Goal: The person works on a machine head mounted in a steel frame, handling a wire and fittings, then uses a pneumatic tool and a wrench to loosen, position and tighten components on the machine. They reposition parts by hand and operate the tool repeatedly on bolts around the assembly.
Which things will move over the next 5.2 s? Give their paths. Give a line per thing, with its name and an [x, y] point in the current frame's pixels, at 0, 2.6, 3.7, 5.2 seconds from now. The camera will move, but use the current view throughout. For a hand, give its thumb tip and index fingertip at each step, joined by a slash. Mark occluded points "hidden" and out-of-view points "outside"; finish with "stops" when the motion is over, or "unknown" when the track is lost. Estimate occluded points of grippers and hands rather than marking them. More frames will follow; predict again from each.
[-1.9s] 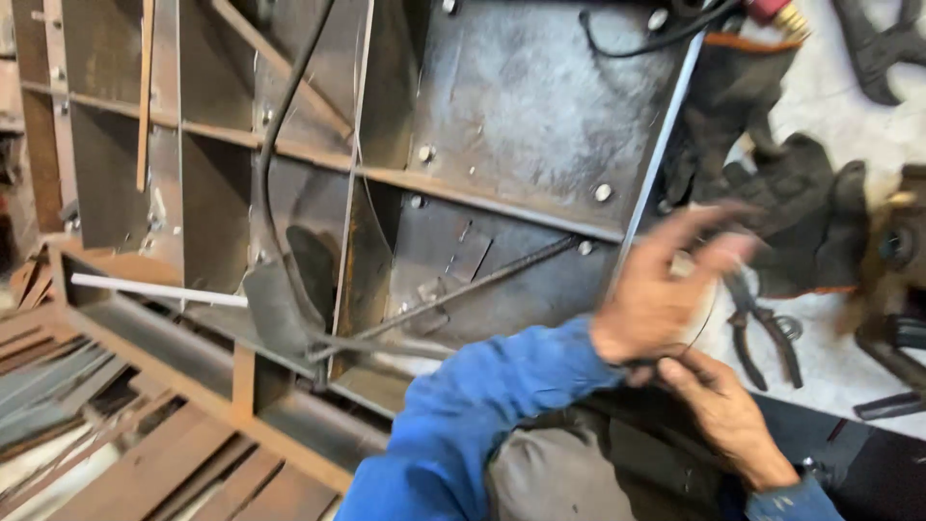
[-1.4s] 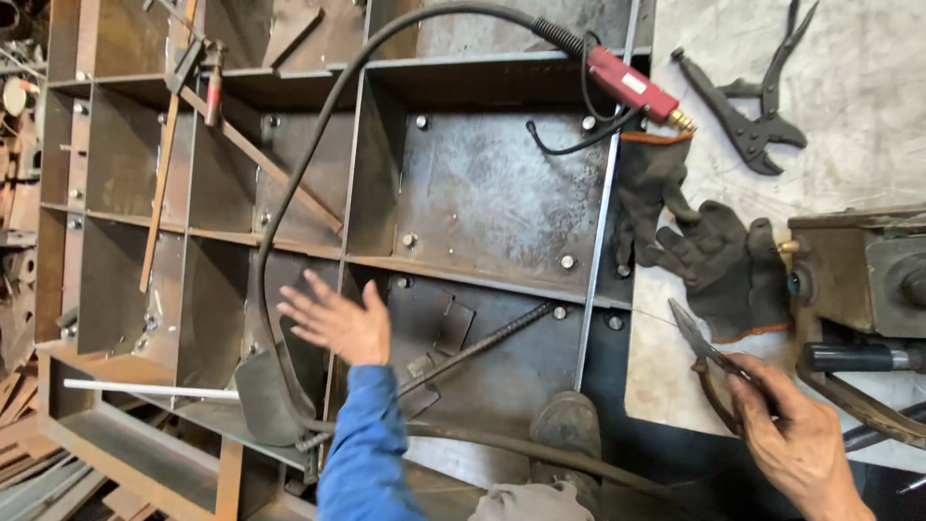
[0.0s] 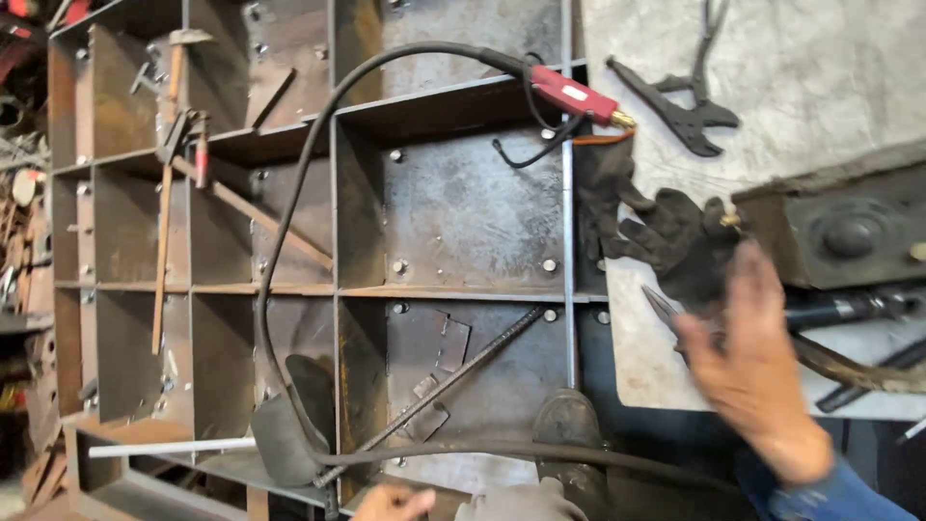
length of thin welding wire: hidden hidden [728, 362] [607, 334]
left hand: [426, 498]/[413, 516] [525, 316]/[534, 286] [628, 366]/[632, 354] [575, 260]/[577, 233]
right hand: [692, 302]/[739, 230] [664, 376]/[643, 364] outside [585, 393]/[620, 318]

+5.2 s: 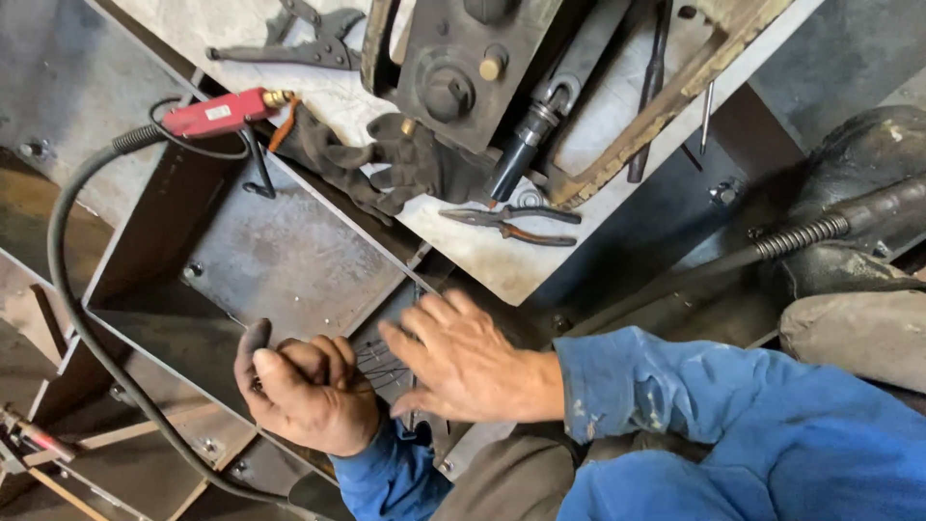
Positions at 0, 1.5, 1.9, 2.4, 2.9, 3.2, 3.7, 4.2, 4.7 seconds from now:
length of thin welding wire: [369, 362] [418, 320] [379, 350] [469, 350] [486, 335] [446, 330] [432, 314] [433, 308] [433, 321]
left hand: [253, 361]/[256, 325] [375, 305]/[396, 294] [296, 333]/[319, 315] [404, 319]/[414, 308] [511, 358]/[512, 341] [393, 305]/[429, 317] [379, 305]/[426, 309] [386, 302]/[434, 305] [396, 302]/[431, 303]
right hand: [397, 416]/[385, 327] [433, 341]/[435, 328] [441, 366]/[445, 336] [489, 338]/[489, 334] [516, 340]/[498, 333] [478, 358]/[470, 325] [470, 348]/[469, 322] [485, 333]/[485, 325] [485, 353]/[491, 347]

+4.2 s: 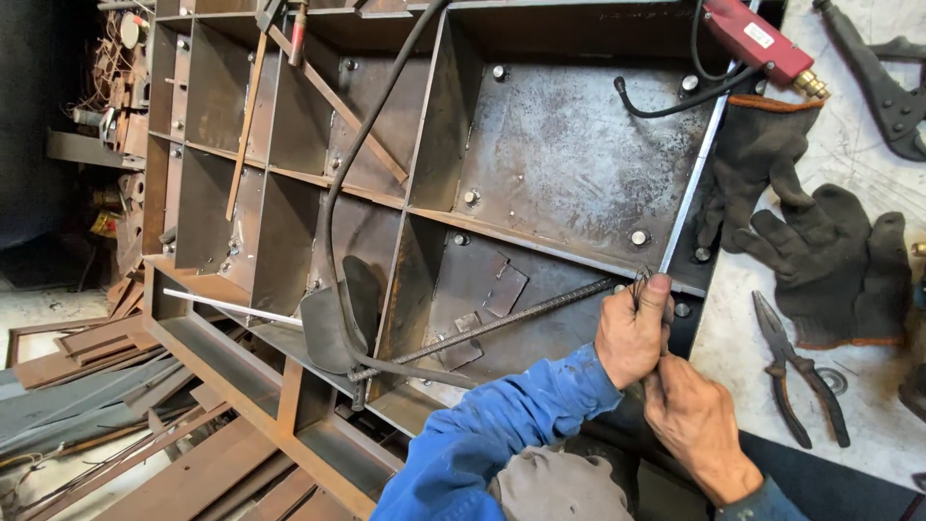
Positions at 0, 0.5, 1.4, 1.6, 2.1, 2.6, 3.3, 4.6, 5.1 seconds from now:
length of thin welding wire: [654, 318] [640, 325] [638, 376] [640, 377] [637, 400] [654, 395] [609, 200] hidden hidden
left hand: [660, 280]/[665, 320] [664, 288]/[656, 313] [646, 364]/[661, 366] [636, 344]/[662, 341] [659, 350]/[656, 354] [681, 388]/[674, 384] [607, 167]/[604, 168] [561, 402]/[557, 381] outside
right hand: [648, 375]/[658, 372] [634, 388]/[645, 391] [665, 433]/[664, 413] [655, 444]/[656, 419] [674, 467]/[689, 447] outside/[812, 483] outside outside outside

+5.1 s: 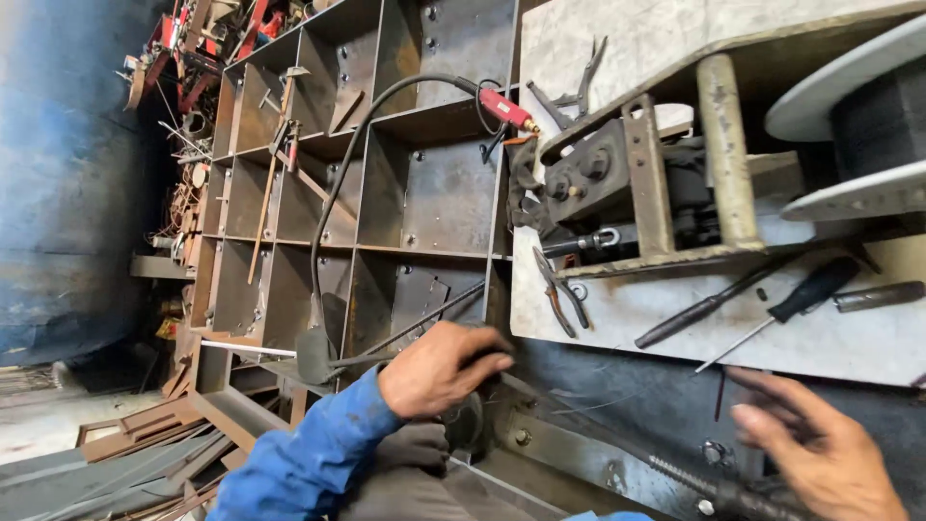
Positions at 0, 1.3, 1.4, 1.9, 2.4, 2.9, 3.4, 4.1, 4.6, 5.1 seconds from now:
welding torch with black cable: [752, 502] [752, 502] [752, 502] [752, 502] [752, 502] [752, 502] [752, 502] [752, 502] [706, 495] [734, 455]
left hand: [507, 363]/[500, 357] [408, 306]/[411, 276] [436, 326]/[443, 299] [474, 346]/[482, 330] [490, 346]/[498, 333] [536, 394]/[535, 373] [533, 367]/[532, 344] [517, 380]/[518, 355] [569, 382]/[566, 356] [566, 379]/[563, 354]
right hand: [738, 414]/[739, 377] [693, 393]/[690, 365] [700, 389]/[696, 360] [709, 413]/[707, 382] [710, 439]/[710, 407] [722, 455]/[724, 422] [744, 446]/[750, 422] [862, 466]/[859, 454] outside outside

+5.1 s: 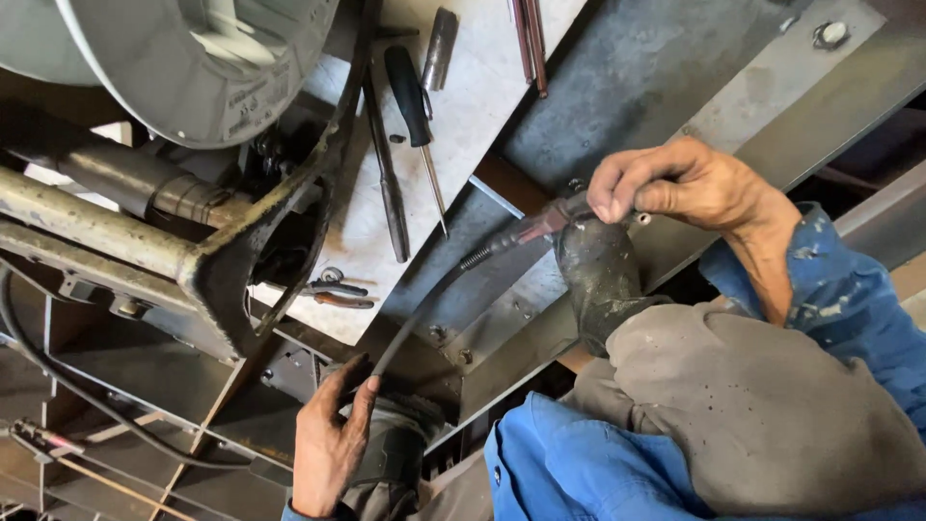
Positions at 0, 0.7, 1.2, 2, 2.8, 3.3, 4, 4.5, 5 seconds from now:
welding torch with black cable: [553, 219] [541, 213] [545, 220] [545, 221] hidden hidden [530, 234] stops
steel-framed wire feeder with spool: [174, 181] [174, 181] [174, 181] [174, 181] [174, 181] [174, 181] [183, 325] [253, 256] [288, 231]
dark-handled screwdriver: [422, 142] [422, 142] [422, 142] [422, 142] [422, 142] [422, 142] [422, 142] [422, 142] [436, 158]
left hand: [374, 381]/[360, 360] [380, 377]/[367, 354] [376, 377]/[364, 354] [382, 371]/[371, 349] [399, 382]/[388, 360] [278, 356]/[253, 348] [137, 331]/[200, 323] [193, 325]/[256, 312] [206, 300]/[268, 291]
right hand: [651, 203]/[623, 212] [631, 153]/[605, 171] [643, 168]/[600, 160] [629, 123]/[598, 109] unknown

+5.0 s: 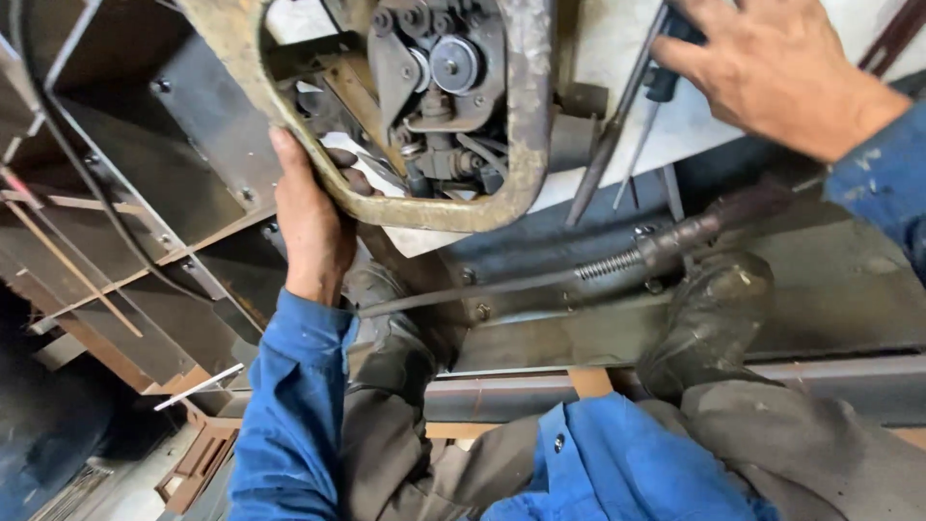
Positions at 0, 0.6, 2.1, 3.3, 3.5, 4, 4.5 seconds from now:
dark-handled screwdriver: [658, 90] [807, 27] [665, 108] [655, 92] [646, 92] [727, 107] [746, 98]
round steel drive roller: [454, 64] [454, 64] [448, 81] [448, 85] [448, 84] [375, 98] [379, 104]
left hand: [274, 138]/[343, 157] [382, 117]/[334, 82] [464, 101]/[412, 46] [473, 100]/[418, 50] [477, 103]/[419, 53] [371, 114]/[358, 64] [392, 127]/[360, 70]
right hand: [702, 61]/[672, 45] [755, 80]/[767, 34] [688, 133]/[700, 96] [676, 126]/[684, 88] [664, 115]/[677, 79] [742, 142]/[753, 121] [756, 131]/[775, 119]

